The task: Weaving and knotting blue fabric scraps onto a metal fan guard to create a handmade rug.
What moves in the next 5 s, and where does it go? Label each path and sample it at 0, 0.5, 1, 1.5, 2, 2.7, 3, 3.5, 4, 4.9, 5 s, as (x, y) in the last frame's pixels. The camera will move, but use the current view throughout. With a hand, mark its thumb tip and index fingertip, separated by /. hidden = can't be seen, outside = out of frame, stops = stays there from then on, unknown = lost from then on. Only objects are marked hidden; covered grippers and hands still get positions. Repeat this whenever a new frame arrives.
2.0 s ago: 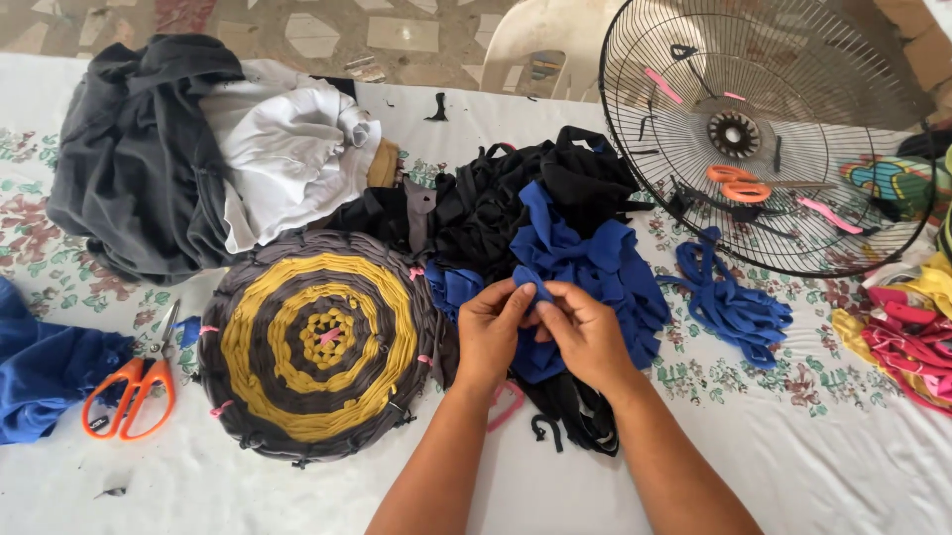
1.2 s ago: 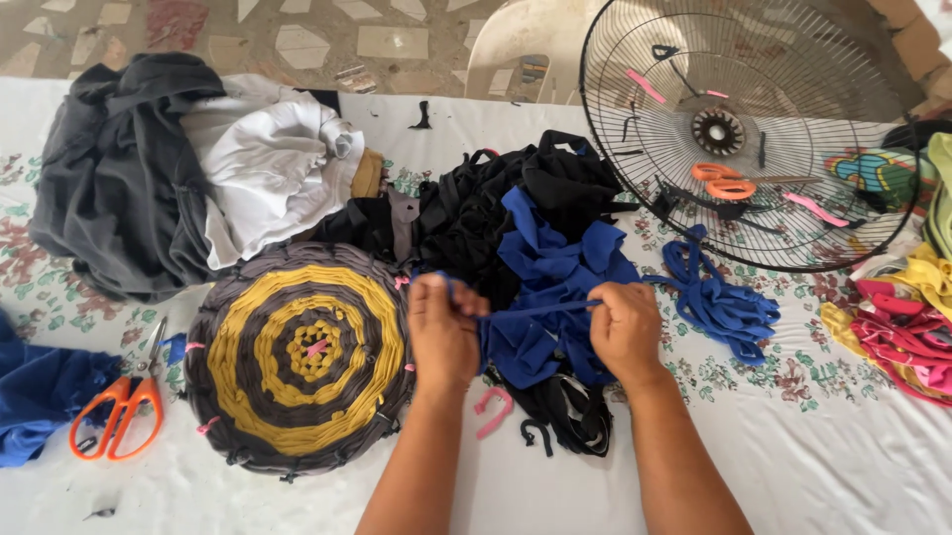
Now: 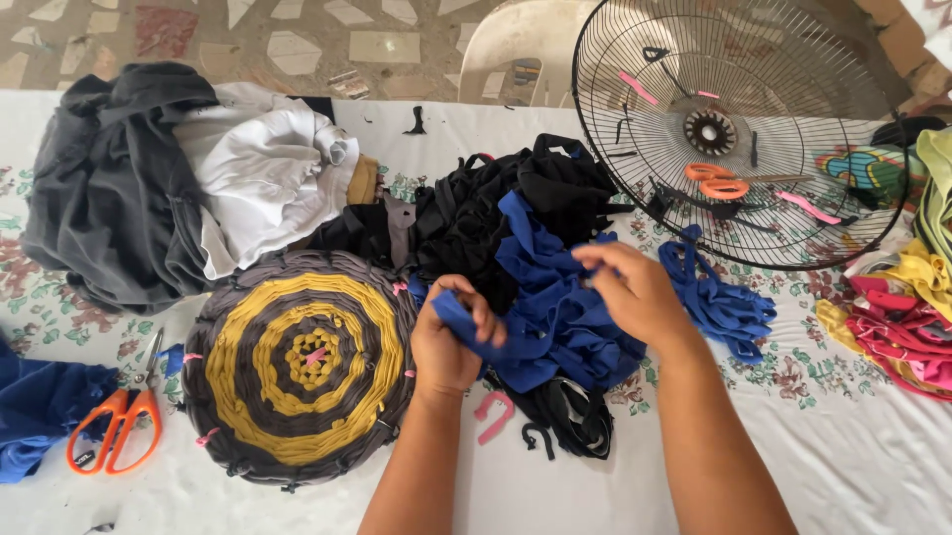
black wire fan guard: (729, 126) (729, 126) (729, 126) (729, 126) (729, 126) (729, 126) (729, 126) (713, 143) (666, 159) stops
orange-handled scissors: (732, 181) (732, 181) (732, 181) (732, 181) (732, 181) (732, 181) (732, 181) (732, 181) (732, 181) (686, 307) (695, 347)
pile of blue fabric strips: (562, 300) (555, 295) (566, 290) (559, 307) (559, 296) (545, 300) (537, 294) (537, 293) (526, 293) (547, 308) (547, 308)
left hand: (451, 302)/(463, 296) (530, 324)/(509, 261) (524, 303)/(528, 292) (467, 278)/(471, 254) (529, 330)/(534, 307) (540, 346)/(556, 306) (524, 336)/(536, 303) (539, 316)/(529, 313) (532, 330)/(524, 300) (556, 232)/(548, 237) (556, 247)/(556, 244)
right hand: (596, 270)/(579, 256) (523, 275)/(539, 237) (528, 305)/(525, 293) (580, 324)/(579, 317) (584, 313)/(591, 301) (586, 276)/(585, 264) (613, 259)/(630, 238) (611, 250)/(627, 224) (575, 274)/(579, 250) (601, 363)/(625, 355) (623, 407)/(647, 402)

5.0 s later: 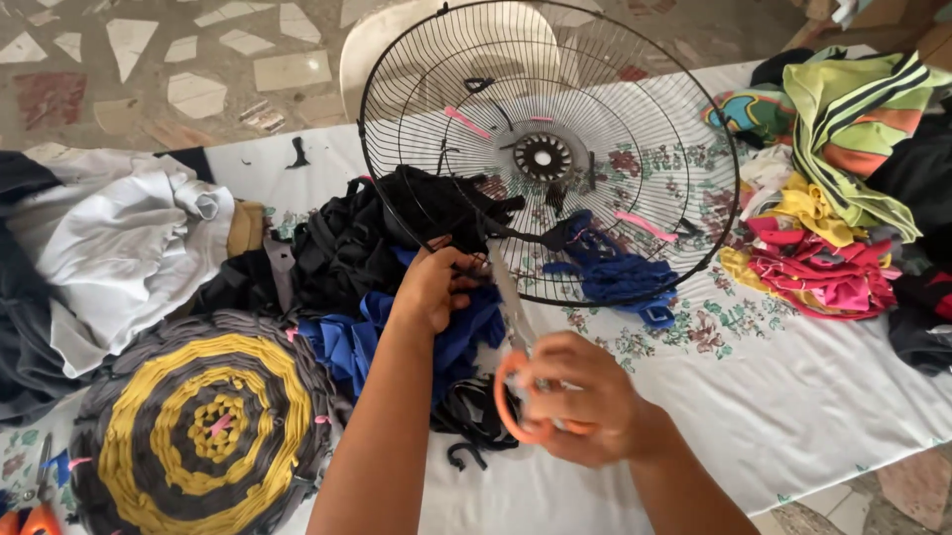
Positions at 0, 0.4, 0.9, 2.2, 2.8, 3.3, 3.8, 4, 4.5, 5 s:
black wire fan guard: (546, 152) (530, 130) (507, 60) (549, 55) (522, 45) (502, 47) (488, 46) (481, 51) (462, 45) (445, 48)
orange-handled scissors: (524, 361) (605, 385) (512, 346) (530, 293) stops
wavy pink fabric strip: (646, 226) (646, 226) (646, 226) (646, 226) (646, 226) (646, 226) (560, 195) (517, 202) (517, 295) (520, 351)
small black fabric scrap: (689, 227) (689, 227) (689, 227) (626, 144) (614, 134) (613, 136) hidden hidden hidden hidden
left hand: (465, 252)/(469, 248) (460, 250)/(445, 222) (442, 244)/(416, 200) (414, 256)/(407, 222) (409, 262)/(398, 227) (405, 264)/(393, 228) (404, 265)/(390, 231) (404, 267)/(390, 231) (399, 269)/(377, 233) (388, 252)/(370, 215)
right hand: (523, 413)/(541, 405) (626, 441)/(613, 419) (518, 401)/(504, 400) (634, 153)/(646, 146) (632, 139)/(634, 137) (621, 147)/(627, 144) (582, 189)/(587, 185) (524, 217)/(547, 189) (499, 269)/(500, 270) (579, 254)/(574, 240)

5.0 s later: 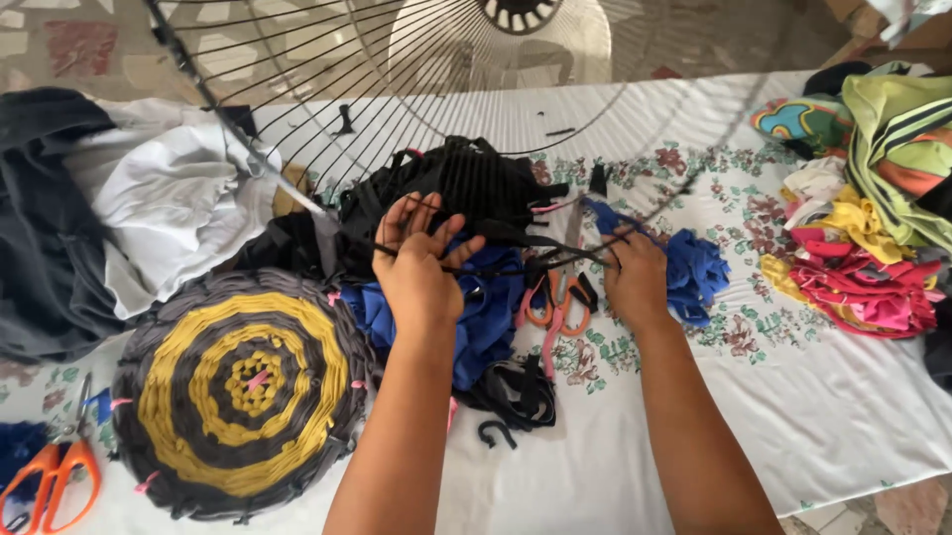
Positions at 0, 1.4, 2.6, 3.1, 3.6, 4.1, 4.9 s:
black wire fan guard: (506, 37) (539, 95) (551, 128) (586, 103) (559, 110) (477, 141) (499, 159)
pile of blue fabric strips: (473, 312) (473, 312) (417, 326) (424, 333) stops
pile of black fabric strips: (434, 196) (434, 196) (434, 196) (410, 212) (414, 216) stops
left hand: (424, 239)/(409, 200) (465, 271)/(455, 241) (521, 299)/(473, 272) (434, 227)/(440, 218) (437, 278)/(422, 276) (385, 257)/(391, 221) (436, 275)/(393, 238)
right hand: (609, 256)/(605, 243) (614, 307)/(583, 248) (649, 289)/(606, 259) (677, 285)/(629, 249) (651, 288)/(600, 248) (603, 296)/(566, 265) (597, 283)/(597, 274)

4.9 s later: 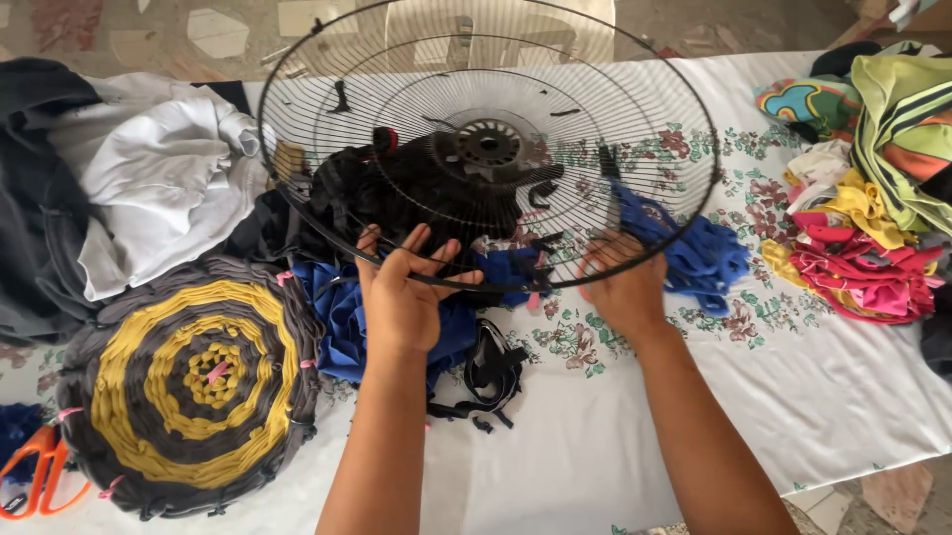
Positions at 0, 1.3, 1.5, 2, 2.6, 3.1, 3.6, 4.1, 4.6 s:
black wire fan guard: (488, 140) (554, 164) (548, 157) (530, 180) (568, 206) (568, 202) (568, 202) (565, 204) (584, 197)
pile of blue fabric strips: (434, 315) (434, 315) (434, 315) (434, 315) (434, 315) (434, 315) (434, 315) (349, 370) (358, 366)
long blue fabric strip: hidden hidden hidden (496, 269) (524, 287) (517, 275) (515, 278) (518, 265) (524, 279)
left hand: (418, 260)/(375, 221) (431, 241)/(414, 210) (427, 236)/(411, 206) (405, 298)/(385, 242) (459, 316)/(421, 288) (440, 259)/(444, 243) (493, 276)/(494, 248) (371, 300)/(379, 284) (380, 302)/(375, 289)
right hand: (588, 269)/(590, 260) (507, 286)/(511, 277) (507, 351)/(497, 329) (557, 237)/(532, 242) (544, 240)/(529, 241) (559, 243)/(560, 212) (516, 255)/(515, 259) (452, 319)/(441, 272) (512, 264)/(502, 236)

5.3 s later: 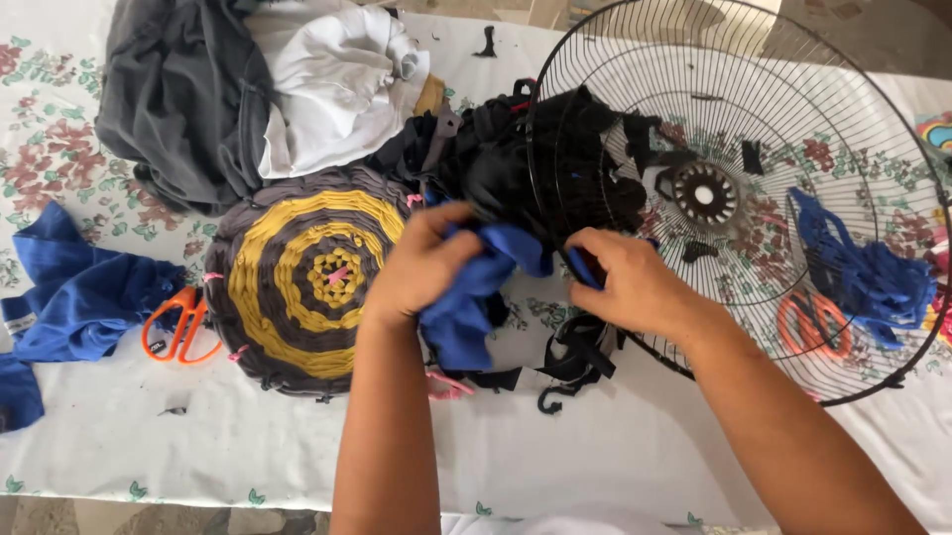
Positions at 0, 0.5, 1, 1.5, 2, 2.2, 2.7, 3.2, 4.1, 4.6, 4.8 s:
black wire fan guard: (721, 195) (747, 201) (753, 209) (761, 206) stops
pile of blue fabric strips: (473, 290) (516, 327) (539, 328) stops
long blue fabric strip: (592, 265) (602, 255) (618, 246) (614, 249) (614, 249) (614, 249) (614, 249) (614, 249) (614, 249) (614, 249) (585, 253)
small bunch of blue fabric: (450, 231) (450, 231) (450, 231) (450, 231) (450, 231) (431, 256) (452, 240) (536, 182) (628, 243) hidden hidden
left hand: (479, 247)/(489, 226) (565, 307)/(563, 286) (508, 251)/(506, 239) (452, 230)/(451, 225) (444, 230)/(440, 183) (418, 234)/(420, 185) (407, 238)/(419, 205) (513, 268)/(461, 180) (582, 249)/(577, 206) (521, 219)/(516, 203) (567, 242)/(572, 201)
right hand: (570, 290)/(565, 247) (596, 274)/(599, 251) (587, 252)/(607, 236) (506, 287)/(512, 271) (486, 247)/(480, 233) (452, 254)/(442, 232) (472, 253)/(471, 230) (613, 126)/(587, 115) (643, 232)/(633, 198) (694, 204)/(683, 192) (584, 257)/(581, 206)

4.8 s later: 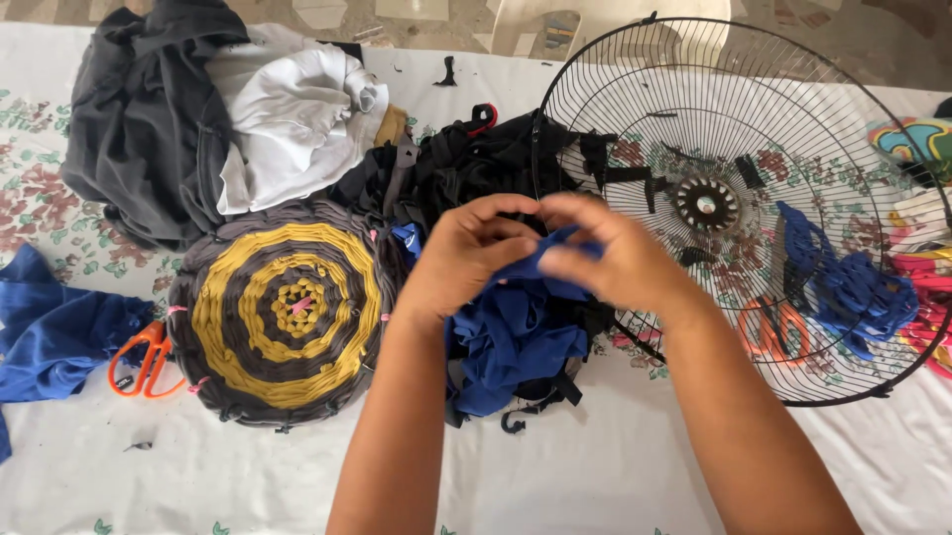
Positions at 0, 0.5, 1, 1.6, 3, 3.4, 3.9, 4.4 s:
long blue fabric strip: (547, 256) (572, 227) (548, 211) (548, 203) (560, 203) (571, 196) (599, 223) (564, 235)
left hand: (530, 246)/(534, 206) (511, 226)/(518, 213) (417, 201)/(416, 200) (527, 214)/(522, 195) (526, 219)/(534, 220) (447, 197)/(448, 203) (475, 208)/(468, 212) (441, 175)/(444, 180)
right hand: (545, 260)/(541, 211) (609, 199)/(593, 202) (655, 213)/(643, 197) (548, 228)/(545, 209) (559, 220)/(550, 214) (703, 161)/(692, 168) (795, 121)/(793, 138) (602, 236)/(602, 218)

